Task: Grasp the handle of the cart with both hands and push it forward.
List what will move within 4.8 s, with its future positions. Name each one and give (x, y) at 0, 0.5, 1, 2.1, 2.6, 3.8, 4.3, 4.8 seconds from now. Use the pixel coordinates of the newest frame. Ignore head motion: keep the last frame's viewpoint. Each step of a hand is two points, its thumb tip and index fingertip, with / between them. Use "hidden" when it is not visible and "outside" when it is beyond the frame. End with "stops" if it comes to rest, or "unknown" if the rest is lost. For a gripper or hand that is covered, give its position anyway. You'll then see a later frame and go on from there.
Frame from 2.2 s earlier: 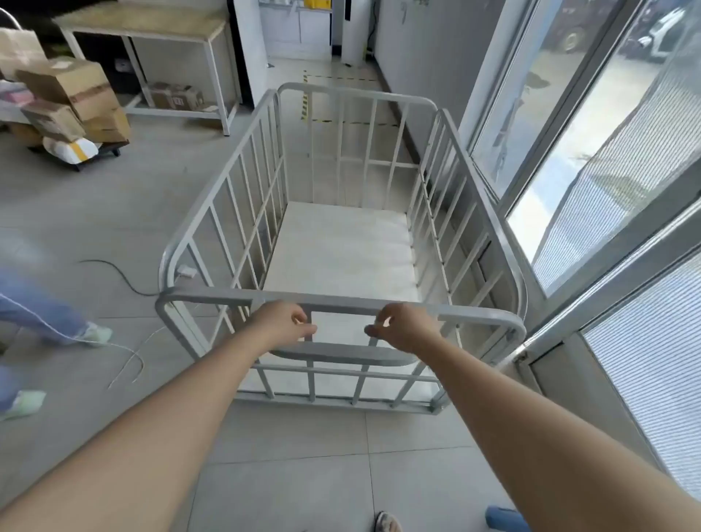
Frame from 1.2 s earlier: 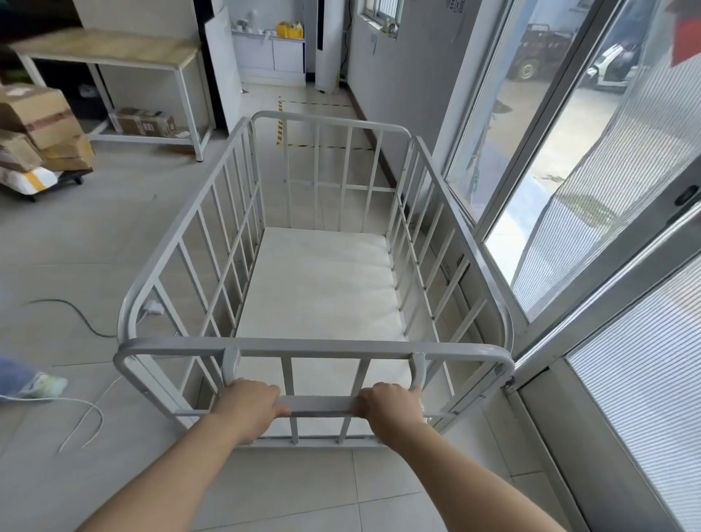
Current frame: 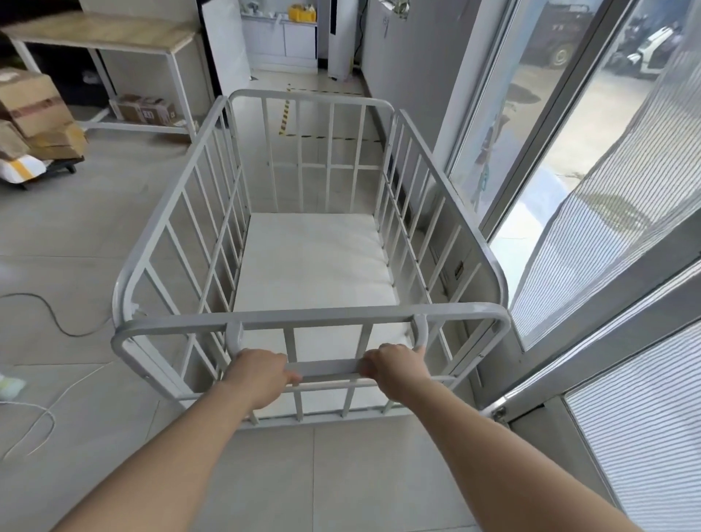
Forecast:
white metal cage cart: (313, 270) (335, 228) (355, 195) (328, 147) (317, 127) (275, 97) (267, 84) (257, 74)
left hand: (294, 366)/(284, 367) (337, 307)/(333, 314) (363, 264)/(347, 271) (327, 199)/(314, 209) (306, 177)/(294, 184) (263, 140)/(253, 145) (242, 122)/(234, 126) (229, 109)/(223, 114)
right hand: (379, 364)/(373, 375) (408, 307)/(404, 313) (417, 264)/(412, 268) (370, 197)/(369, 202) (343, 176)/(349, 180) (293, 139)/(300, 143) (269, 123)/(277, 127) (255, 110)/(263, 114)

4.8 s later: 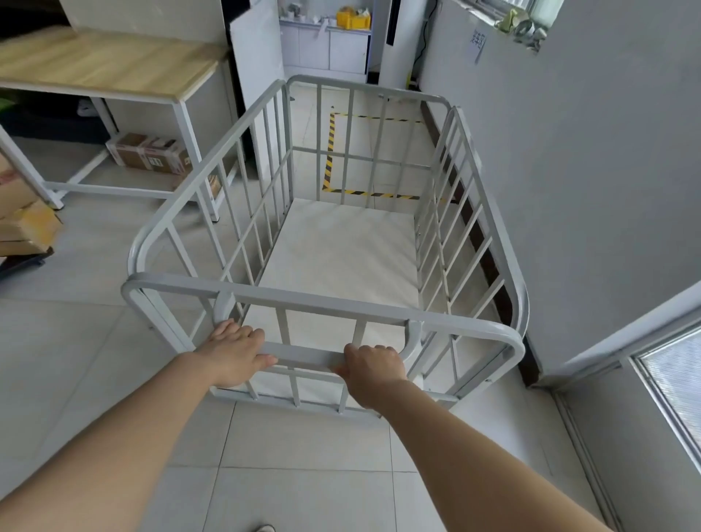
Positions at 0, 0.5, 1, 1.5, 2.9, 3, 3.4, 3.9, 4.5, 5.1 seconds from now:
white metal cage cart: (343, 252) (307, 209) (303, 177) (313, 149) (331, 93) (333, 90) (338, 81) (339, 71) (356, 65) (370, 60)
left hand: (274, 352)/(258, 346) (261, 292)/(248, 291) (255, 247)/(243, 248) (268, 205)/(257, 207) (292, 131)/(285, 135) (295, 128)/(288, 132) (306, 116)/(297, 120) (317, 104)/(309, 108) (333, 95)/(325, 98) (355, 88)/(347, 91)
right hand: (337, 359)/(352, 355) (311, 301)/(329, 303) (297, 253)/(314, 257) (305, 211)/(319, 216) (320, 136)/(329, 143) (322, 133)/(331, 139) (331, 121)/(340, 127) (340, 108)/(348, 114) (356, 98)/(363, 104) (377, 91)/(384, 96)

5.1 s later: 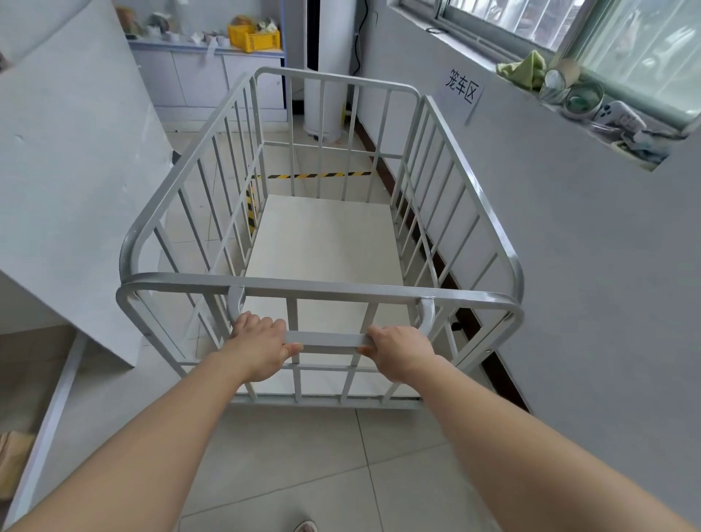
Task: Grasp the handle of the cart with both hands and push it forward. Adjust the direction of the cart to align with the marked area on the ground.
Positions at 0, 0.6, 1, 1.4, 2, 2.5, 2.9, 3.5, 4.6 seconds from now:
white metal cage cart: (325, 246) (348, 199) (361, 178) (365, 164) (356, 151) (349, 146) (326, 141) (290, 134) (284, 139)
left hand: (299, 341)/(275, 336) (338, 277)/(315, 278) (353, 249)/(331, 251) (361, 230)/(340, 235) (363, 215)/(344, 219) (354, 210)/(350, 208) (304, 184)/(308, 185) (232, 181)/(240, 185) (242, 189)/(242, 194)
right hand: (360, 342)/(377, 340) (386, 277)/(401, 280) (397, 249)/(408, 252) (402, 231)/(412, 232) (401, 215)/(409, 219) (392, 213)/(396, 210) (330, 183)/(334, 186) (251, 180)/(259, 190) (256, 194)/(273, 204)

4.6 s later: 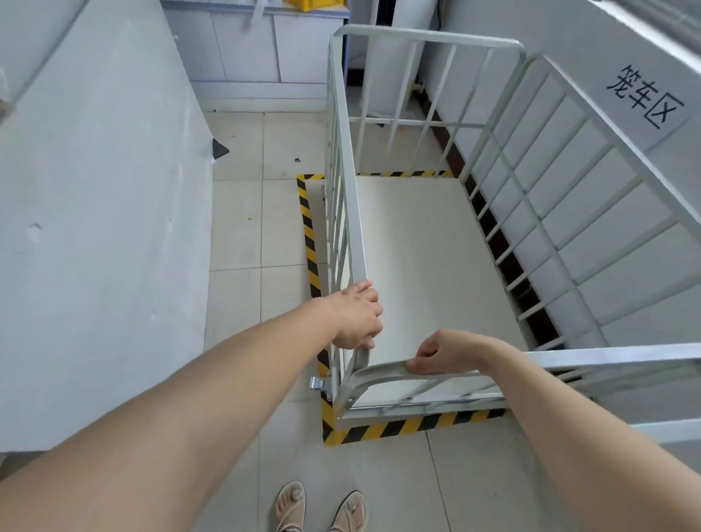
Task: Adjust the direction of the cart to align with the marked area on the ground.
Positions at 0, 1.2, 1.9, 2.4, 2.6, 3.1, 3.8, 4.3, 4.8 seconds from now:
white metal cage cart: (444, 255) (441, 250) (425, 255) (423, 255) (423, 250) stops
left hand: (373, 339)/(367, 333) (376, 340)/(363, 327) (380, 331)/(365, 325) stops
right hand: (404, 362)/(428, 376) (396, 332)/(426, 367) (407, 328)/(428, 370) (407, 329)/(429, 370) (409, 327)/(430, 369) stops

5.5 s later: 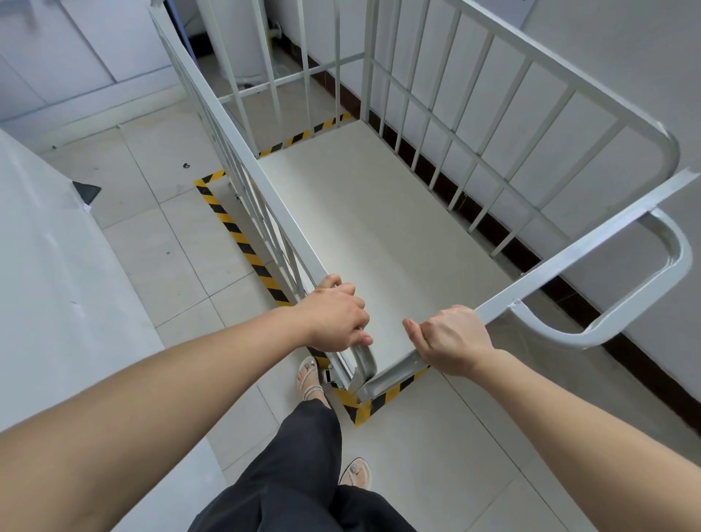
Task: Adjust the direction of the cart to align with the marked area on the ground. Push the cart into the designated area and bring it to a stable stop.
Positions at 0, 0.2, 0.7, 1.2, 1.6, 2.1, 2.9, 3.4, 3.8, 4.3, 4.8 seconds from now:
white metal cage cart: (381, 222) (383, 223) (387, 224) (397, 212) (423, 203) (482, 198) (545, 152) (586, 149) (602, 148) (623, 141) (588, 129)
left hand: (375, 333)/(357, 331) (375, 330)/(356, 328) (374, 332)/(356, 329) (373, 333)/(349, 327) (465, 292)/(453, 301) (556, 259)/(539, 277) (658, 187)/(635, 215) (658, 188)/(636, 213) (696, 187)/(645, 223) outside/(642, 222) (652, 179)/(591, 217)
right hand: (407, 311)/(446, 342) (405, 312)/(443, 340) (405, 312)/(443, 345) (407, 313)/(446, 343) (477, 281)/(489, 294) (583, 238)/(572, 248) (661, 178)/(687, 184) (652, 183)/(685, 178) (660, 193)/(663, 199) (650, 194)/(669, 195) (623, 182)/(624, 188)

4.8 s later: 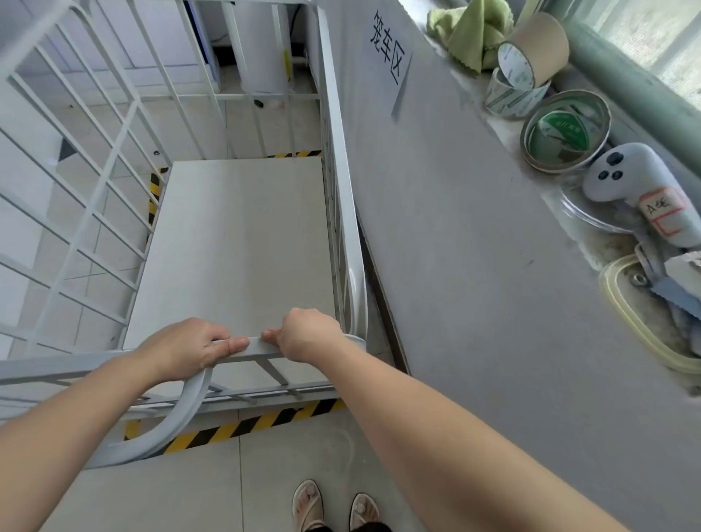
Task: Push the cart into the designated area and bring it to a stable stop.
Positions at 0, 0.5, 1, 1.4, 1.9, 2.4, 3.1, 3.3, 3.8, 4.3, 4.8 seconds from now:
white metal cage cart: (227, 250) (230, 248) (218, 255) (218, 252) (225, 244) (226, 241) (224, 235) (227, 240) (230, 250) (211, 242) (151, 262)
left hand: (244, 343)/(212, 356) (232, 348)/(196, 366) (220, 356)/(188, 372) (221, 355)/(189, 372) (219, 349)/(185, 369) (217, 346)/(187, 367) (221, 349)/(180, 367) (218, 349)/(181, 366) (217, 353)/(181, 368) (214, 353)/(184, 368) (189, 353)/(161, 357)
right hand: (264, 329)/(288, 338) (254, 337)/(277, 348) (244, 344)/(269, 359) (243, 344)/(269, 356) (241, 341)/(271, 353) (290, 304)/(311, 300) (326, 327)/(338, 301) (325, 327)/(337, 304) (325, 327)/(338, 300) (326, 329)/(336, 304) (196, 342)/(222, 343)

